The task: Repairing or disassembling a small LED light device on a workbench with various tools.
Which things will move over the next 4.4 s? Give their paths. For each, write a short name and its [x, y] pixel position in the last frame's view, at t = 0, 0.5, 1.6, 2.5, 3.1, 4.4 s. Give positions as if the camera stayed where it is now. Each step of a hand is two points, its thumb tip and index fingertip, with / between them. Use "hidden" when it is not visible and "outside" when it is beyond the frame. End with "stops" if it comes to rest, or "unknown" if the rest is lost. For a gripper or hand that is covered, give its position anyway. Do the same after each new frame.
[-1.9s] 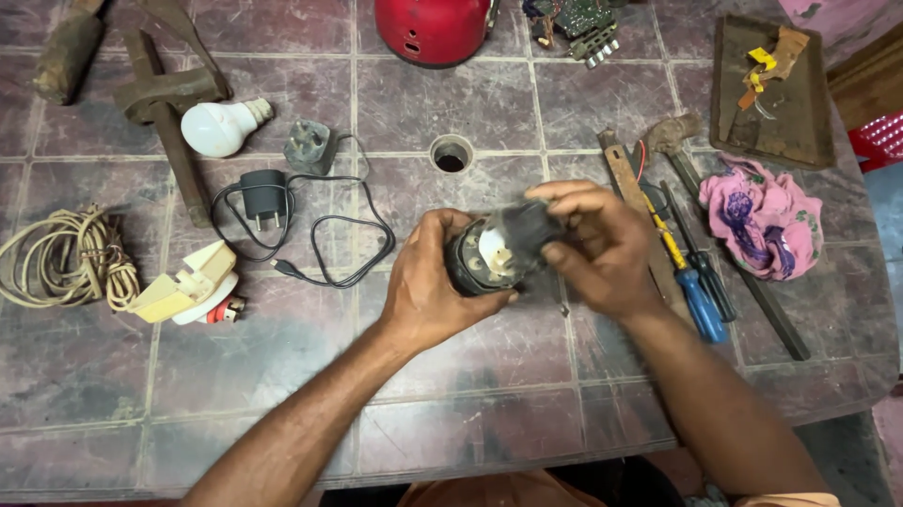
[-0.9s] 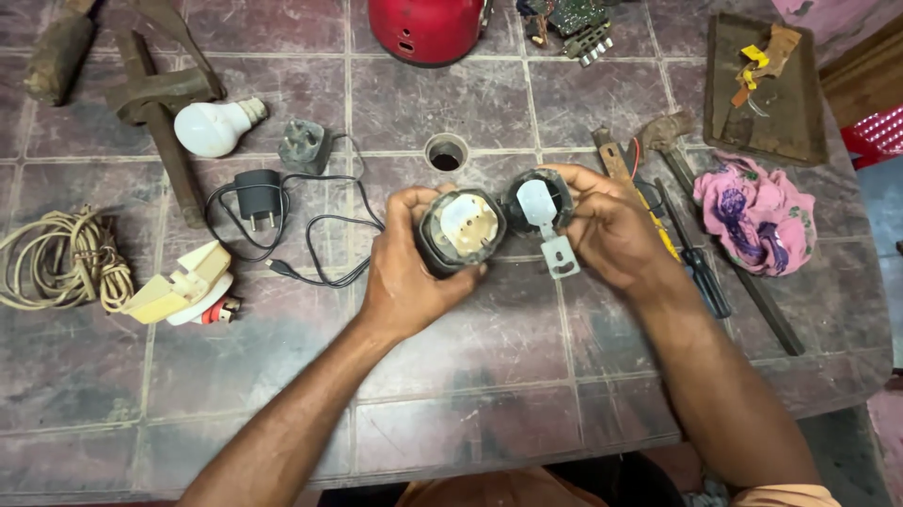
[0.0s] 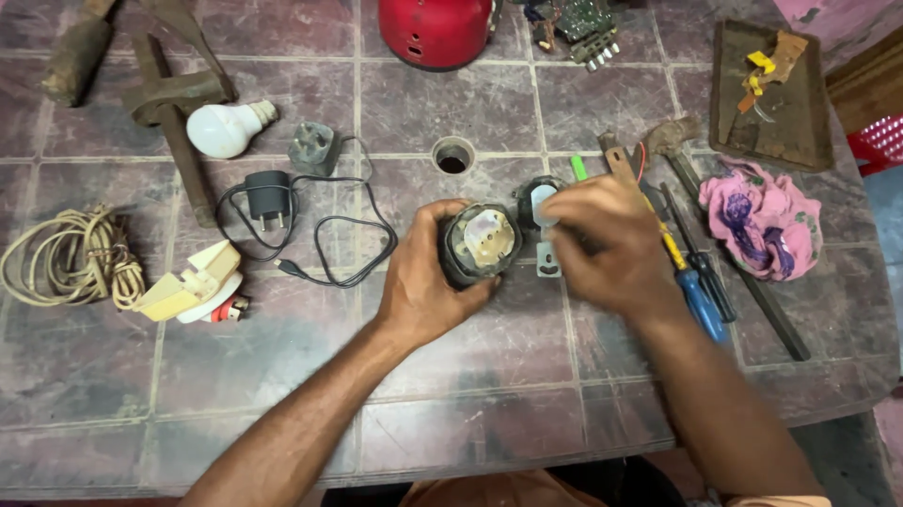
black round lamp housing: [480, 244] [488, 264] [461, 233] [480, 249] [482, 251] [476, 246]
white round LED board: [488, 237] [503, 261] [600, 215] [582, 235] [569, 250] [569, 250]
silver multi-hole reflector disc: hidden hidden [465, 228] [486, 245] [487, 246] [482, 240]
left hand: [492, 278]/[457, 207] [493, 299]/[480, 226] [479, 263]/[434, 196] [489, 284]/[462, 209] [491, 288]/[471, 216] [491, 280]/[449, 209]
right hand: [556, 219]/[553, 198] [508, 281]/[491, 232] [609, 216]/[609, 202] [511, 263]/[513, 243] [490, 285]/[502, 224] [617, 178]/[615, 166]

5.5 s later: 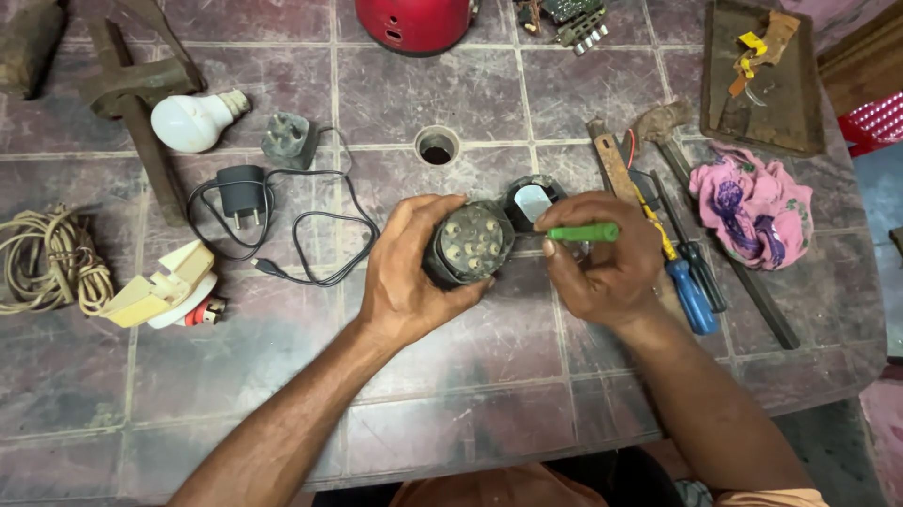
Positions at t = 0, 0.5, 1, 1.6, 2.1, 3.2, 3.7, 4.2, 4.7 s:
black round lamp housing: [468, 244] [458, 239] [460, 237] [466, 240] [412, 204] [404, 207] [487, 268] [478, 252] [479, 246]
silver multi-hole reflector disc: [473, 239] [461, 235] [463, 234] [469, 237] [413, 200] [406, 204] [490, 266] [479, 251] [477, 246]
green-handled screwdriver: [571, 232] [583, 222] [590, 218] [773, 54] [736, 56] [459, 350] [654, 171] [601, 221] [589, 235]
rusty rectangular metal tray: [762, 76] [762, 76] [762, 76] [749, 76] [761, 56] [495, 255] [486, 268] stops
left hand: [484, 281]/[458, 198] [486, 276]/[443, 197] [490, 275]/[441, 196] [490, 278]/[448, 198] [455, 238]/[383, 160] [439, 242]/[367, 155] [495, 315]/[474, 222] [487, 302]/[466, 213] [485, 301]/[470, 213]
right hand: [551, 235]/[573, 216] [565, 223]/[583, 208] [570, 221]/[594, 205] [754, 71]/[769, 61] [722, 73]/[747, 61] [456, 363]/[472, 348] [635, 183]/[628, 162] [560, 221]/[576, 200] [546, 224]/[555, 215]

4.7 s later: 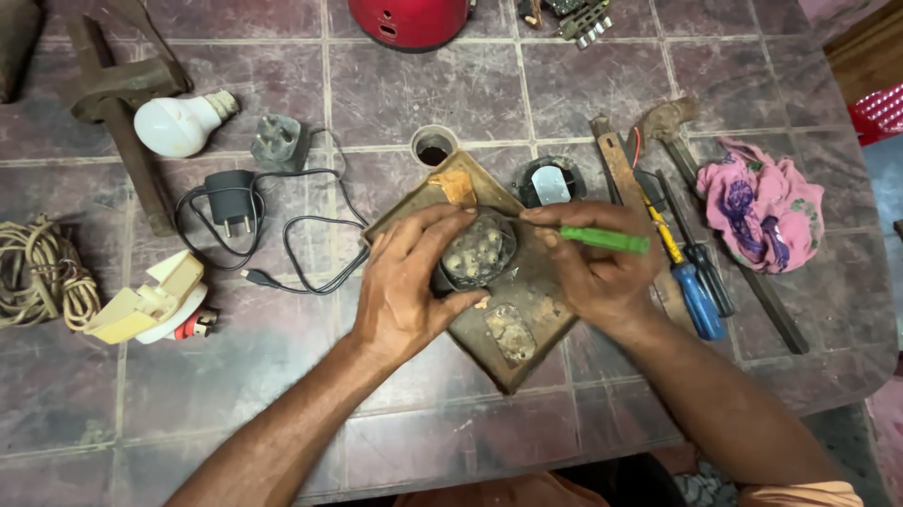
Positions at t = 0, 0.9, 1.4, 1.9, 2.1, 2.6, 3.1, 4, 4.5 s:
black round lamp housing: [477, 249] [465, 237] [442, 223] [479, 253] [478, 252] [476, 246] [474, 239] [470, 244] [466, 234]
silver multi-hole reflector disc: [476, 249] [468, 234] [445, 219] [480, 252] [479, 251] [481, 254] [475, 240] [478, 257] [488, 289]
green-handled screwdriver: [590, 237] [620, 212] [657, 190] [590, 230] [592, 223] [592, 215] [606, 266] [608, 240] [565, 285]
left hand: [483, 305]/[468, 216] [487, 293]/[445, 193] [469, 271]/[423, 175] [488, 305]/[469, 216] [485, 304]/[472, 214] [486, 299]/[470, 208] [484, 291]/[467, 204] [478, 292]/[462, 207] [470, 282]/[453, 200]
right hand: [547, 226]/[556, 218] [578, 210]/[596, 196] [615, 185]/[630, 173] [555, 228]/[567, 212] [551, 218]/[559, 206] [560, 225]/[561, 213] [550, 244]/[543, 232] [556, 232]/[548, 227] [512, 285]/[509, 248]

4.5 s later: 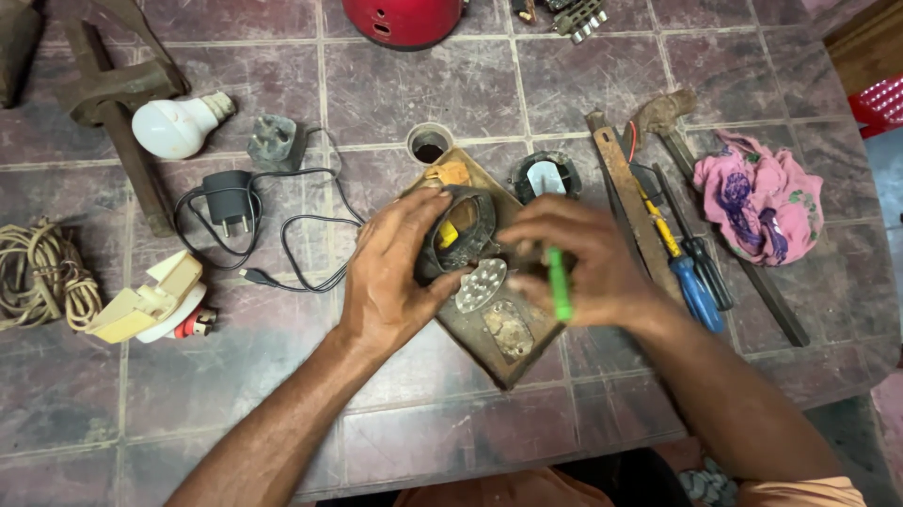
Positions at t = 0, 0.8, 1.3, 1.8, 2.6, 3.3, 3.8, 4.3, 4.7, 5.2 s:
black round lamp housing: [459, 230] [454, 228] [489, 240] [498, 219] [509, 195] [486, 215] [501, 212] [486, 229] [512, 195] [492, 237]
silver multi-hole reflector disc: [481, 284] [532, 283] [515, 286] stops
green-handled screwdriver: [559, 279] [556, 276] [535, 273] [531, 283] [558, 225] [510, 270] [531, 268] [513, 282] [565, 209] [567, 250]
left hand: [465, 278]/[444, 196] [470, 276]/[440, 193] [446, 259]/[476, 216] [409, 251]/[415, 172] [430, 245]/[428, 208] [418, 245]/[406, 180] [440, 263]/[426, 205] [434, 257]/[431, 197] [450, 248]/[434, 200] [466, 281]/[461, 220]
right hand: [506, 280]/[501, 242] [539, 260]/[544, 248] [530, 257]/[499, 204] [528, 266]/[507, 226] [549, 217]/[550, 171] [524, 255]/[507, 232] [543, 242]/[539, 206] [523, 270]/[508, 238] [556, 212]/[556, 172] [539, 241]/[532, 196]

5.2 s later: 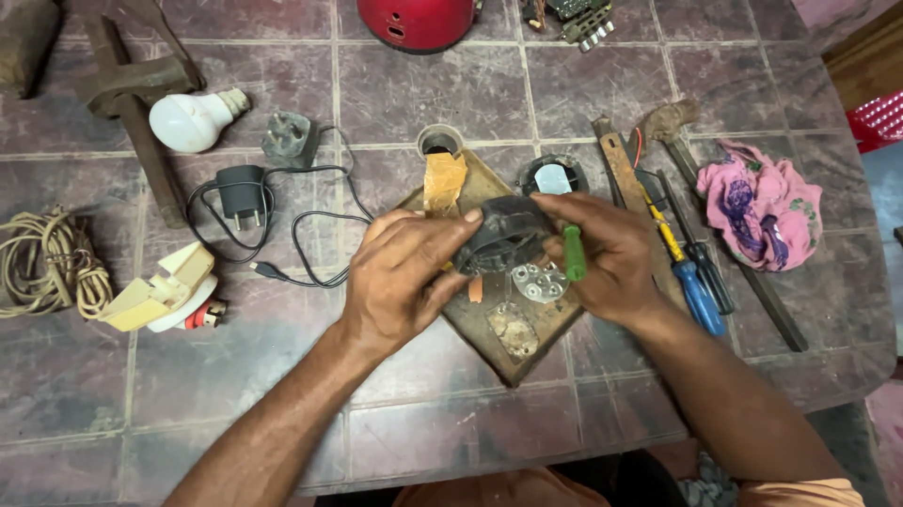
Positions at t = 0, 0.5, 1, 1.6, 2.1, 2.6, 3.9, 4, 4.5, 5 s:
black round lamp housing: [499, 235] [470, 248] [466, 252] [465, 244] [459, 239] [457, 238] [454, 240] [452, 244] [456, 238] [454, 254]
green-handled screwdriver: [573, 251] [711, 224] [595, 255] [584, 276] [574, 301] [566, 324] [582, 271] [581, 281] [566, 274] [588, 262]
left hand: [471, 279]/[470, 218] [477, 288]/[443, 212] [470, 293]/[460, 201] [475, 289]/[465, 203] [473, 272]/[445, 209] [463, 269]/[442, 213] [455, 287]/[451, 184] [451, 291]/[453, 185] [450, 266]/[447, 184] [489, 315]/[457, 201]
right hand: [545, 241]/[540, 197] [636, 208]/[618, 184] [556, 258]/[552, 236] [549, 260]/[539, 260] [531, 292]/[524, 286] [522, 306]/[517, 293] [547, 266]/[538, 265] [546, 276]/[535, 273] [530, 280]/[524, 270] [547, 264]/[544, 260]

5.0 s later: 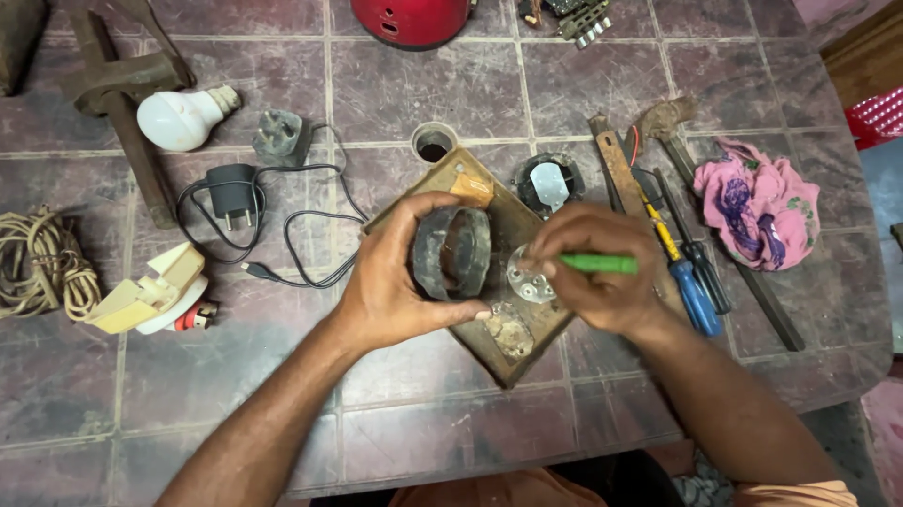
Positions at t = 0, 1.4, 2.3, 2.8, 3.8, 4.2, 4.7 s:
black round lamp housing: [451, 253] [457, 252] [474, 261] [475, 267] [453, 223] [441, 220] [445, 218]
silver multi-hole reflector disc: [532, 275] [532, 275] [532, 275] [532, 275] [532, 275] [538, 264] [502, 266]
green-handled screwdriver: [586, 262] [593, 299] [523, 269] [554, 254] [629, 218] [567, 291] [526, 266]
left hand: [486, 315]/[454, 200] [486, 308]/[442, 201] [486, 323]/[438, 178] [441, 269]/[376, 156] [469, 274]/[455, 190] [462, 252]/[421, 173] [464, 259]/[435, 189]
right hand: [545, 263]/[542, 260] [558, 267]/[557, 260] [489, 320]/[481, 224] [486, 311]/[465, 233] [595, 217]/[596, 172] [543, 313]/[517, 230] [501, 309]/[498, 233]

